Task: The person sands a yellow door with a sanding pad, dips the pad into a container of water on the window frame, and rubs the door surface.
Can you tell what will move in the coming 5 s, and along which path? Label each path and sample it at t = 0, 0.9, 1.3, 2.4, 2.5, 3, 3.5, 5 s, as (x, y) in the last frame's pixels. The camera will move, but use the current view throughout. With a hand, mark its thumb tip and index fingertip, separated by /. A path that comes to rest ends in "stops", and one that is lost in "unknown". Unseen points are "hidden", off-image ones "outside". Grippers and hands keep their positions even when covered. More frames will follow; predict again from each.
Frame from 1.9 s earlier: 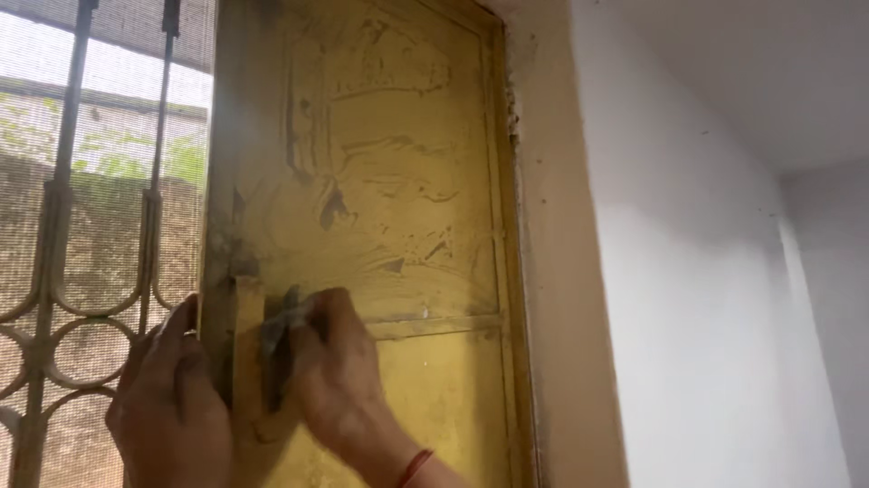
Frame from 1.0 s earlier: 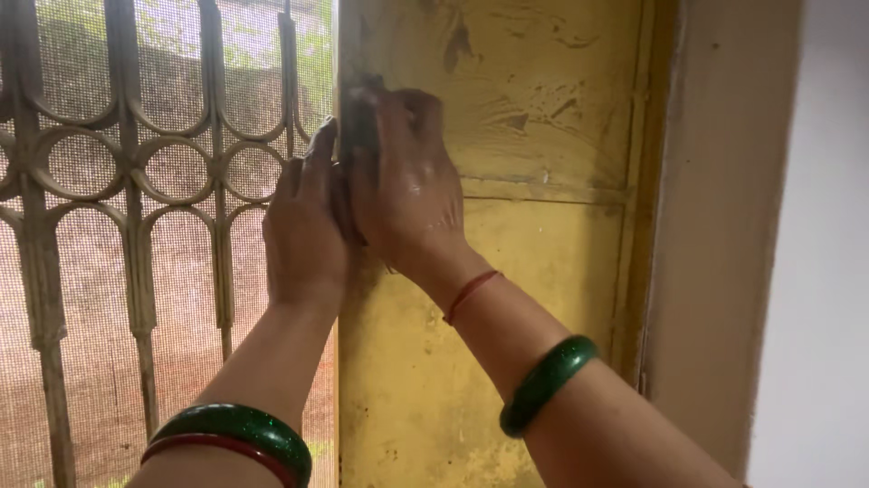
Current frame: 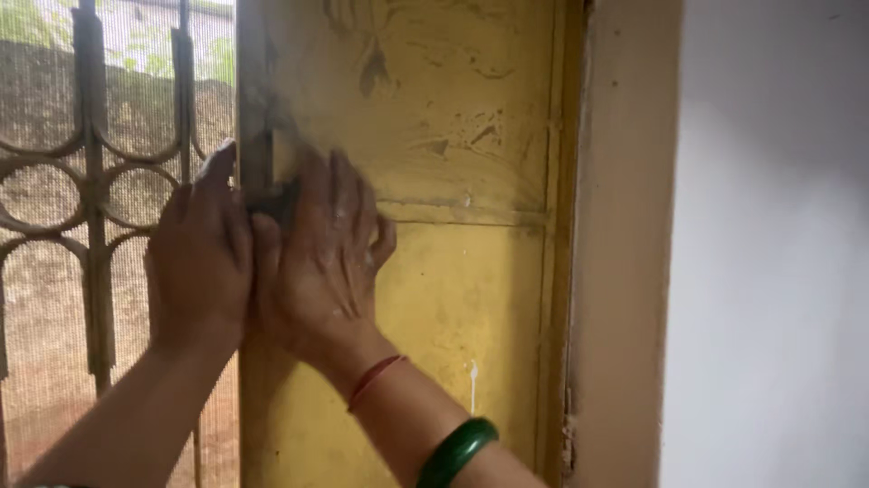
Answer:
dark green sanding pad: (278, 206) (267, 124) (260, 93) (260, 83) (258, 108) (257, 69) (248, 75) (326, 257)
left hand: (238, 202)/(232, 153) (228, 203)/(224, 152) (230, 214)/(222, 158) (234, 205)/(220, 155) (232, 209)/(223, 154) (227, 204)/(216, 152) (225, 204)/(213, 149) (249, 209)/(234, 153)
right hand: (265, 217)/(306, 157) (257, 192)/(261, 112) (257, 143)/(282, 61) (260, 109)/(288, 21) (256, 161)/(291, 76) (256, 114)/(277, 24) (245, 122)/(271, 33) (323, 219)/(328, 250)

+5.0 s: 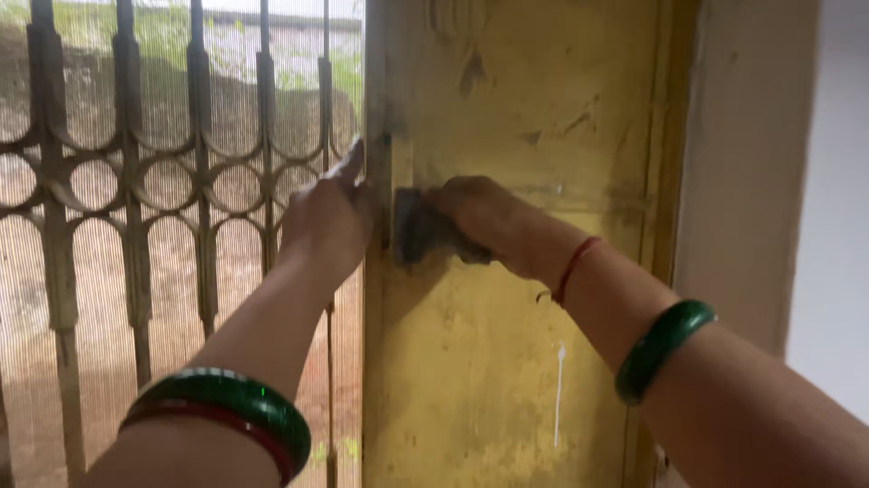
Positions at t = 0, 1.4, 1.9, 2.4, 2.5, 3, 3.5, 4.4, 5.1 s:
dark green sanding pad: (428, 230) (370, 170) (365, 172) (374, 165) (365, 181) (370, 122) (383, 130) (401, 227) (395, 228)
left hand: (368, 187)/(356, 141) (348, 187)/(349, 141) (348, 182)/(349, 136) (348, 182)/(350, 138) (350, 179)/(348, 142) (358, 188)/(343, 138) (369, 203)/(341, 132) (360, 186)/(351, 156) (360, 176)/(355, 132)
right hand: (427, 196)/(429, 224) (372, 136)/(376, 139) (385, 146)/(374, 144) (370, 155)/(372, 150) (379, 141)/(372, 128) (368, 130)/(379, 118) (395, 123)/(406, 142) (386, 244)/(399, 223) (385, 262)/(414, 235)

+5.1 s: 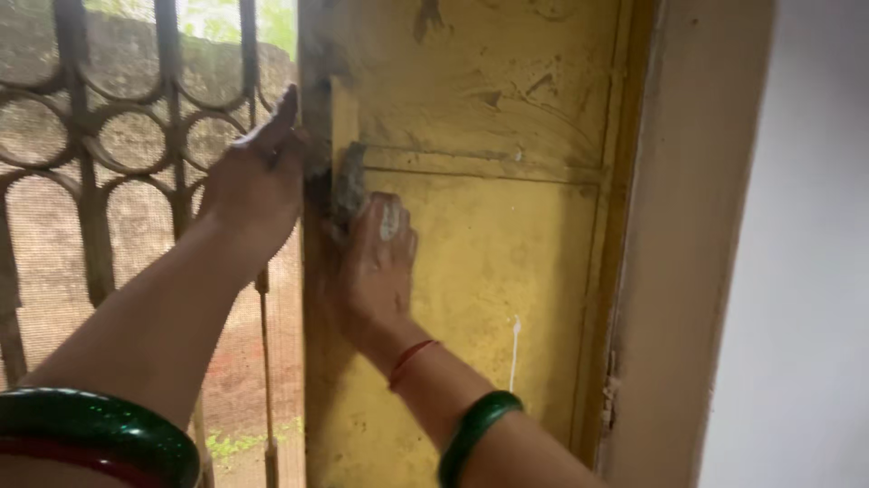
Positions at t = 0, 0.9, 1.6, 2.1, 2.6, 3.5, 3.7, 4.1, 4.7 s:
dark green sanding pad: (346, 190) (375, 130) (366, 96) (368, 209) (430, 158) (368, 182) (493, 191) (445, 165) (405, 173)
left hand: (302, 128)/(296, 77) (299, 141)/(288, 95) (302, 142)/(289, 95) (289, 147)/(273, 103) (286, 164)/(271, 109) (295, 174)/(274, 119) (288, 176)/(262, 122) (295, 187)/(273, 104) (324, 195)/(326, 104)
right hand: (336, 227)/(368, 198) (400, 131)/(394, 111) (347, 171)/(343, 96) (361, 294)/(352, 210) (367, 248)/(393, 171) (345, 278)/(371, 191) (408, 258)/(444, 188) (420, 250)/(436, 173) (405, 242)/(404, 173)

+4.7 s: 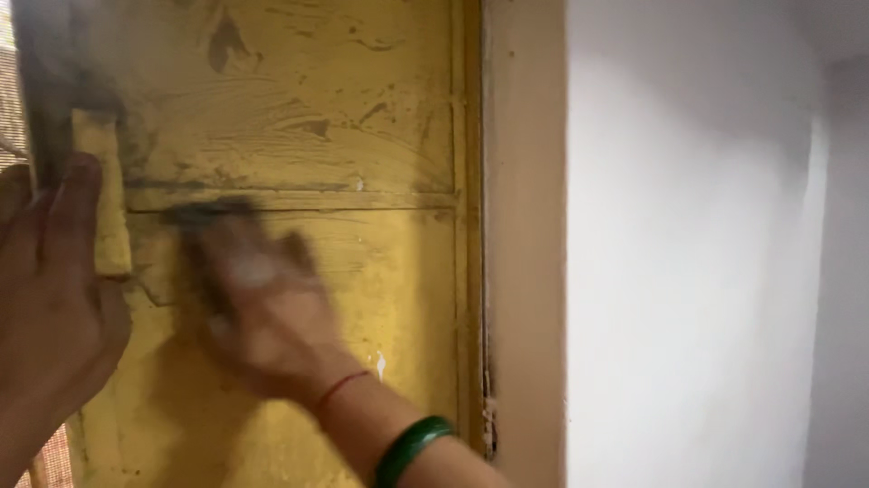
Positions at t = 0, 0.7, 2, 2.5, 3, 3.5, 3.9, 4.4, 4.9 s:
dark green sanding pad: (210, 230) (357, 223) (253, 186) (274, 182) (225, 190) (381, 197) (380, 184) (397, 183) (379, 199)
left hand: (100, 270)/(79, 166) (141, 242)/(103, 146) (132, 265)/(108, 148) (114, 252)/(119, 138) (141, 256)/(120, 152) (328, 269)/(320, 163) (354, 289)/(351, 144) (349, 286)/(342, 140) (324, 258)/(351, 140)
right hand: (221, 307)/(209, 231) (350, 282)/(330, 214) (264, 199)/(232, 177) (279, 193)/(265, 174) (260, 206)/(221, 184) (388, 198)/(368, 181) (386, 187)/(371, 168) (409, 226)/(389, 180) (367, 237)/(397, 187)

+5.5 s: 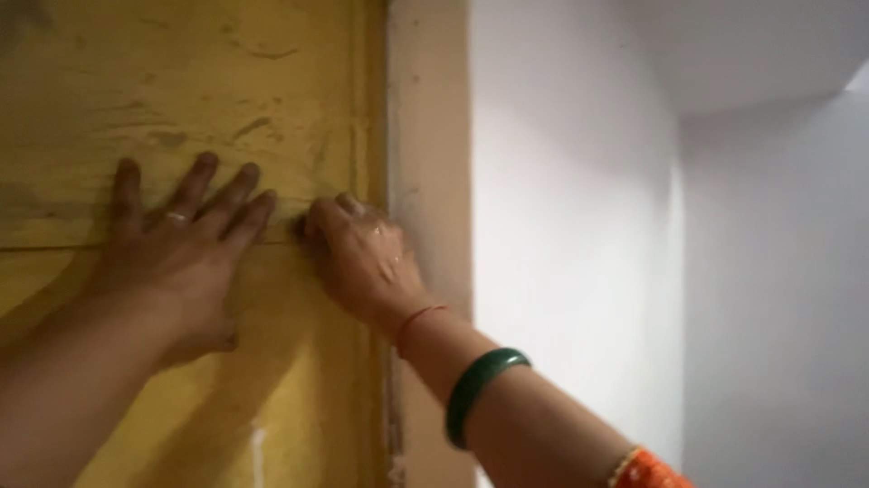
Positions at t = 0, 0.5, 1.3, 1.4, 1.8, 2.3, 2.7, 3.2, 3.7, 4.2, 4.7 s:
dark green sanding pad: (307, 225) (345, 213) (282, 95) (301, 86) (364, 134) (355, 101) (353, 177) (343, 108) (341, 63) (358, 174) (364, 201)
left hand: (241, 336)/(266, 192) (344, 247)/(348, 186) (297, 136)/(273, 119) (306, 122)/(279, 98) (321, 154)/(329, 114) (327, 198)/(337, 147) (326, 214)/(337, 160) (330, 230)/(343, 174) (333, 248)/(351, 187) (340, 270)/(359, 208) (324, 299)/(358, 233)
right hand: (316, 237)/(316, 232) (361, 212)/(368, 178) (384, 225)/(364, 177) (388, 231)/(367, 176) (383, 235)/(364, 196) (375, 167)/(360, 112) (377, 230)/(375, 200) (351, 184)/(347, 138) (351, 127)/(339, 74) (361, 251)/(353, 200) (376, 266)/(364, 203)

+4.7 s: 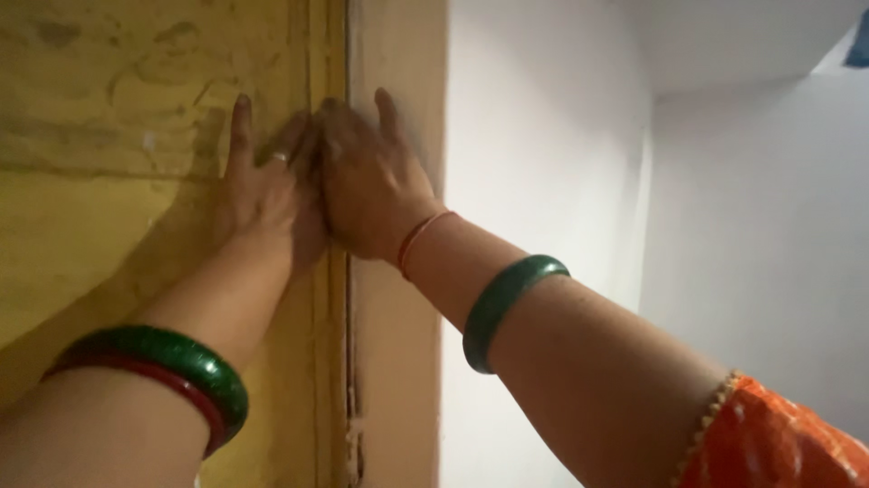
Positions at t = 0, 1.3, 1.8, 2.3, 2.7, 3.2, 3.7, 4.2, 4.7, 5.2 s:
dark green sanding pad: (323, 125) (320, 218) (302, 182) (317, 282) (309, 197) (306, 181) (291, 192) outside outside outside
left hand: (277, 235)/(318, 164) (286, 339)/(315, 249) (266, 273)/(287, 217) (291, 361)/(307, 313) (266, 250)/(308, 189) (263, 232)/(276, 212) outside/(54, 163) outside outside outside
right hand: (335, 199)/(322, 125) (325, 295)/(321, 233) (316, 240)/(311, 174) (328, 338)/(325, 271) (320, 218)/(315, 167) (310, 253)/(308, 194) (163, 236)/(281, 165) outside (18, 245)/(22, 193) outside

